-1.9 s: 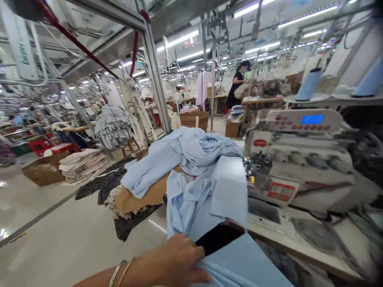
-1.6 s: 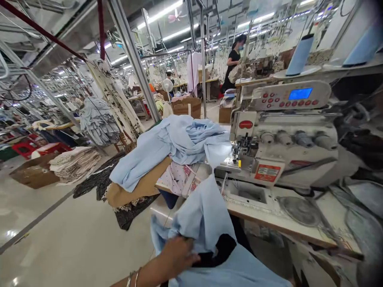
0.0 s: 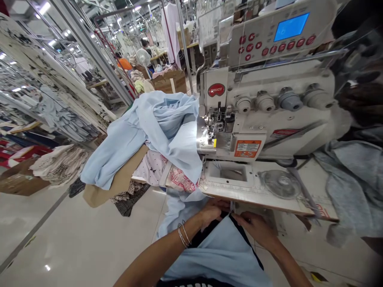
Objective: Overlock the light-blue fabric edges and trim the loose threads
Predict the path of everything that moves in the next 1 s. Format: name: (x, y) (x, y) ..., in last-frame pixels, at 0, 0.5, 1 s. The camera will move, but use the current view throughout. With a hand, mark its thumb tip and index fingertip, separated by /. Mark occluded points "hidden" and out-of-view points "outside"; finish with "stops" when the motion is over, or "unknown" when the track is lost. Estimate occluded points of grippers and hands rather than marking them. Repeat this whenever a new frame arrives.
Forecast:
light-blue fabric piece: (189, 221) (185, 230) (171, 232)
dark thread snips: (236, 216) (247, 236) (219, 209)
left hand: (220, 212)/(233, 208) (202, 216)/(204, 210) (193, 200)/(196, 199)
right hand: (233, 212)/(239, 226) (243, 230)/(249, 245) (213, 208)/(219, 218)

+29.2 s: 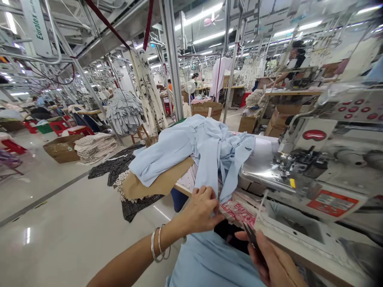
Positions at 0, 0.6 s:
dark thread snips: (253, 241) (232, 234)
left hand: (224, 215)/(217, 209) (213, 210)/(213, 211)
right hand: (248, 226)/(235, 235) (230, 227)/(223, 239)

